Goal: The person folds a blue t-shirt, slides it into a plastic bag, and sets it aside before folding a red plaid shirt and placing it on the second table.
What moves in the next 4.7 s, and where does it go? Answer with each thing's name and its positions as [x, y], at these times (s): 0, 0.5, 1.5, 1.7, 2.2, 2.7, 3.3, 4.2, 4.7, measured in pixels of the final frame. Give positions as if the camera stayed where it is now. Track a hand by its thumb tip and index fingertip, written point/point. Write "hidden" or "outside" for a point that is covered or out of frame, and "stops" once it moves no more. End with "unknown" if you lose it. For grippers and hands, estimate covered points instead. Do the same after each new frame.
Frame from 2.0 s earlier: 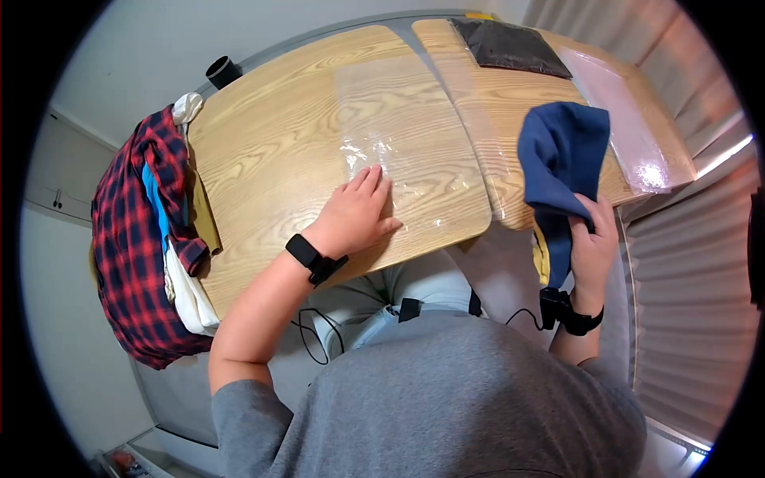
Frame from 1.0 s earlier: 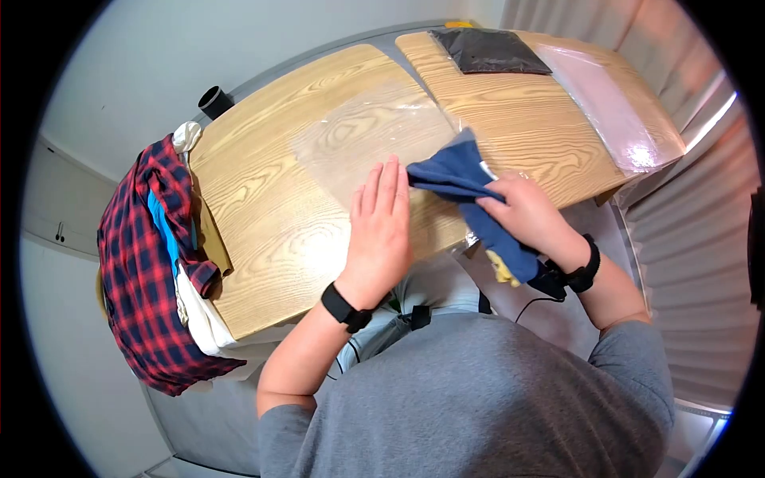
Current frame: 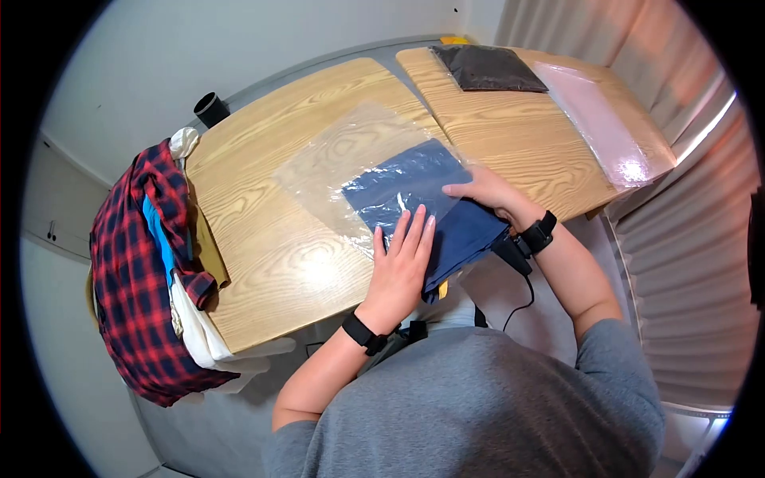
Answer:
blue t-shirt with yellow collar: [426, 213] [412, 191] [406, 196] [400, 187] [385, 189] [385, 197] [407, 191] [383, 161] [375, 157]
clear plastic bag: [382, 191] [391, 192] [399, 196] [394, 192] [391, 194] [390, 192] [401, 198] [394, 191] [389, 189]
left hand: [407, 265]/[429, 215] [388, 261]/[412, 215] [376, 271]/[368, 272] [377, 273]/[370, 273] [377, 270]/[368, 272] [383, 272]/[375, 273] [379, 273]/[371, 275] stops
right hand: [448, 185]/[446, 171] [445, 175]/[437, 170] [448, 243]/[406, 227] [413, 250]/[391, 218] [393, 191]/[397, 163] [413, 166]/[428, 155] [395, 253]/[382, 214] [321, 172]/[318, 147] [341, 202]/[343, 169]

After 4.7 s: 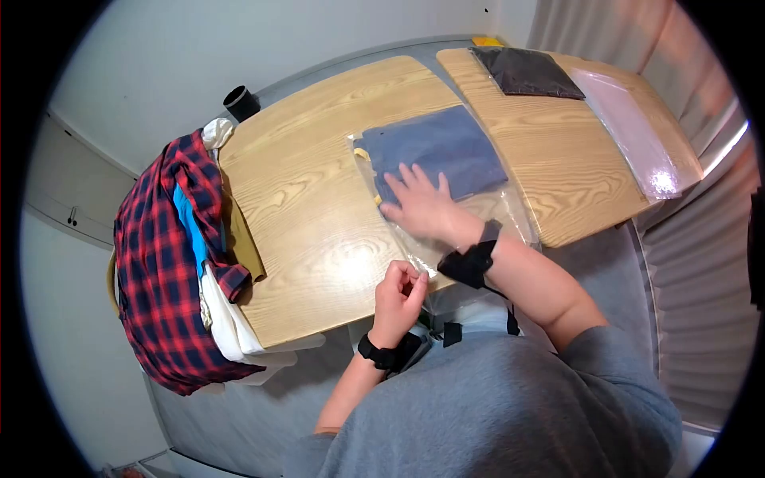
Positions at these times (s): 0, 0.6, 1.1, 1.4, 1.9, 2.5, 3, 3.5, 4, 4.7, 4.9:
blue t-shirt with yellow collar: [430, 158] [430, 153] [426, 154] [429, 152] [427, 160] [427, 190] [423, 189] [422, 210] [423, 220] [415, 218] [415, 218]
clear plastic bag: [442, 191] [443, 188] [439, 189] [438, 185] [438, 198] [438, 230] [433, 229] [432, 238] [424, 220] [418, 218] [418, 218]
left hand: [424, 272]/[414, 275] [408, 272]/[396, 274] [409, 272]/[398, 274] [412, 272]/[399, 274] [369, 284]/[363, 289] [364, 292]/[365, 307] [384, 295]/[392, 256] [366, 293]/[375, 286] [352, 251]/[365, 274] [362, 244]/[348, 230] [419, 242]/[409, 202]
right hand: [388, 201]/[390, 167] [431, 199]/[428, 160] [431, 169]/[449, 138] [411, 175]/[422, 146] [516, 246]/[504, 247] [523, 230]/[515, 203] [505, 241]/[486, 222] [514, 227]/[503, 226] [499, 195]/[501, 219] [426, 246]/[419, 217] [426, 231]/[417, 202]

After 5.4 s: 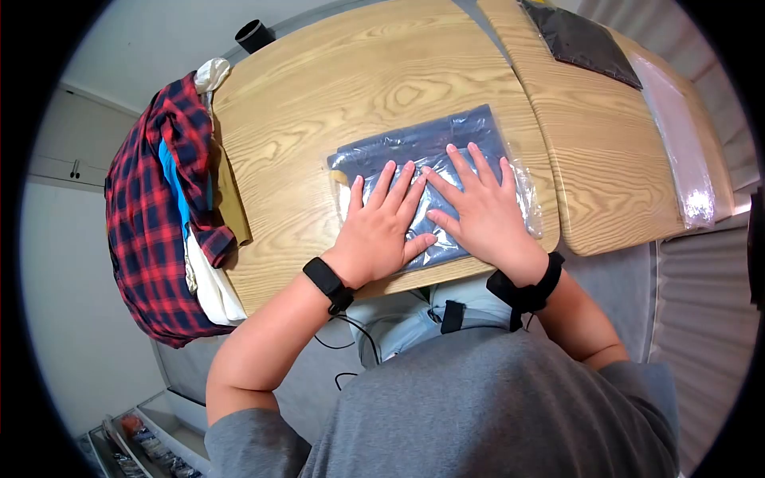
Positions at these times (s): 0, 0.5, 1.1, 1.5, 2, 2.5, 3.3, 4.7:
blue t-shirt with yellow collar: [424, 188] [424, 188] [431, 180] [429, 198] [419, 196] [415, 208] [417, 190] [605, 11]
clear plastic bag: [428, 188] [428, 188] [431, 180] [429, 198] [419, 196] [415, 208] [417, 190] [605, 11]
right hand: [434, 209]/[432, 170] [488, 228]/[479, 199] [522, 243]/[519, 212] [546, 216]/[545, 194] [506, 138]/[499, 147] [495, 167]/[493, 177] [555, 183]/[486, 175] [632, 25]/[625, 19]

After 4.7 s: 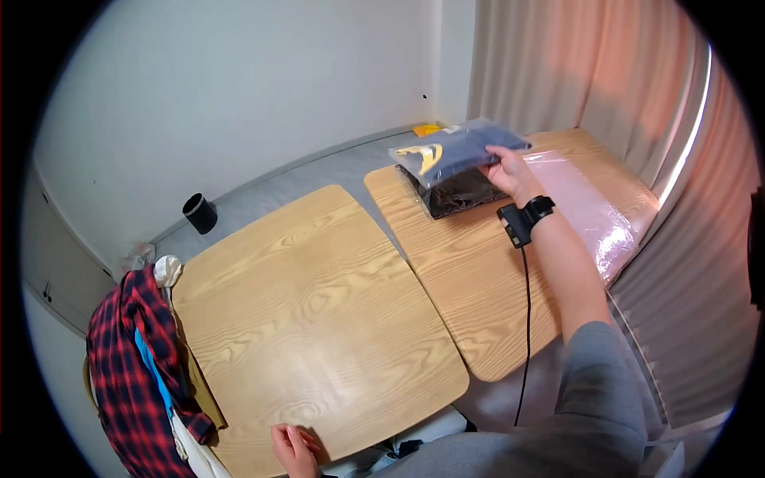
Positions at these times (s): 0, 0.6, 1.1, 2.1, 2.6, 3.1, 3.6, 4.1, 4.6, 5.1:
blue t-shirt with yellow collar: [460, 149] [457, 175] stops
clear plastic bag: [460, 149] [457, 175] stops
red plaid shirt: [126, 376] [126, 376] [126, 376] [141, 407] [134, 410] [264, 421] [294, 394] [335, 378] [359, 338] [367, 341]
left hand: [288, 426]/[297, 433] [293, 427]/[302, 434] [288, 422]/[291, 423] [167, 365]/[154, 369] [134, 293]/[138, 279] outside [219, 473]/[201, 466] [190, 423]/[184, 420] [252, 243]/[246, 232] [212, 420]/[198, 391]
right hand: [486, 146]/[480, 143] [480, 189]/[478, 188] [479, 227]/[474, 226] [469, 329]/[470, 316] [468, 333]/[465, 320] [348, 419]/[329, 403] [356, 380]/[342, 382] [447, 311]/[427, 309] [551, 266]/[539, 248] [491, 288]/[477, 256]

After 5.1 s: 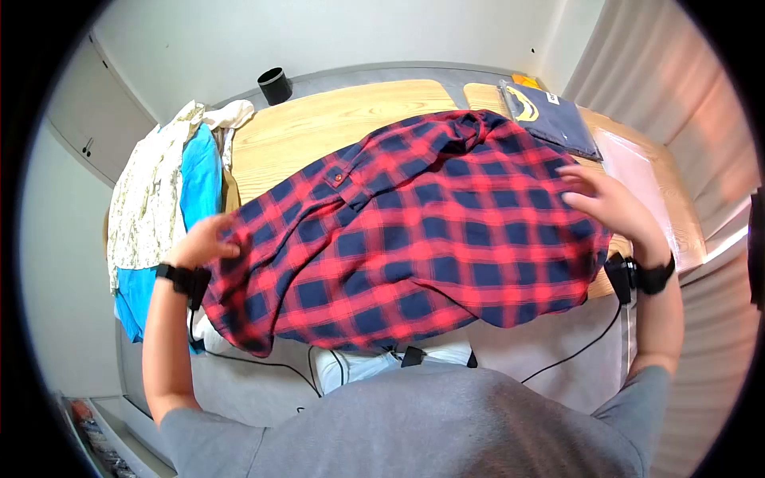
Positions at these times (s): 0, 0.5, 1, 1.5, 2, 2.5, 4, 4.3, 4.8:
red plaid shirt: [412, 233] [387, 234] [358, 228] [381, 217] [371, 199] [345, 224] stops
left hand: [236, 249]/[234, 219] [244, 295]/[239, 254] [179, 164]/[180, 163] [208, 160]/[210, 142] [190, 134]/[191, 132] [166, 194]/[164, 174] [166, 283]/[161, 268] [158, 302]/[147, 297] [245, 341]/[268, 330]
right hand: [567, 198]/[561, 170] [434, 153]/[428, 143] [446, 60]/[441, 63] [442, 114]/[434, 100] [440, 95]/[437, 88] [451, 111]/[443, 104] [459, 272]/[458, 241] [490, 276]/[490, 256] [560, 316]/[552, 308]

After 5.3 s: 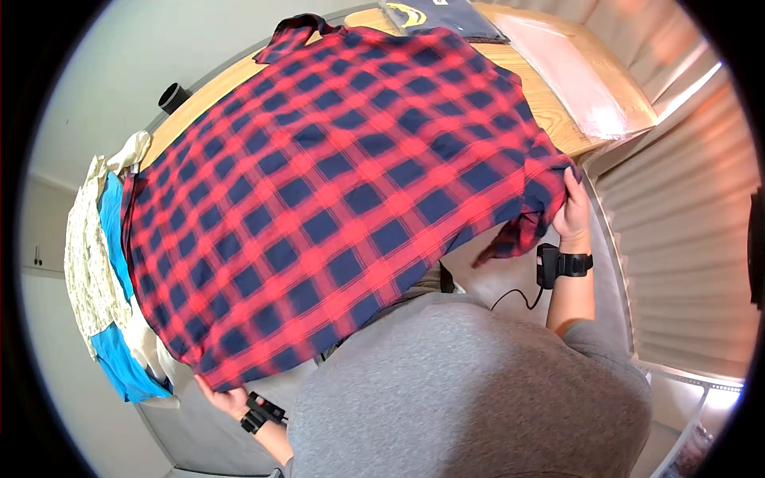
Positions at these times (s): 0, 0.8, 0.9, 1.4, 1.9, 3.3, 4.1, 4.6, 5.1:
red plaid shirt: [335, 197] [335, 195] [331, 203] [284, 228] [272, 179] [317, 151] [331, 162] [292, 185] [277, 188]
left hand: [195, 372]/[197, 352] [190, 392]/[192, 376] [191, 397]/[194, 382] [176, 410]/[172, 399] [139, 317]/[145, 312] [191, 326]/[170, 300] [172, 343]/[166, 311] [148, 325]/[140, 303] [132, 301]/[128, 299]
right hand: [566, 167]/[550, 150] [533, 185]/[526, 178] [544, 181]/[535, 172] [577, 142]/[558, 133] [488, 82]/[476, 74] [498, 61]/[499, 65] [532, 90]/[539, 96] [504, 82]/[501, 69] [468, 76]/[459, 67]

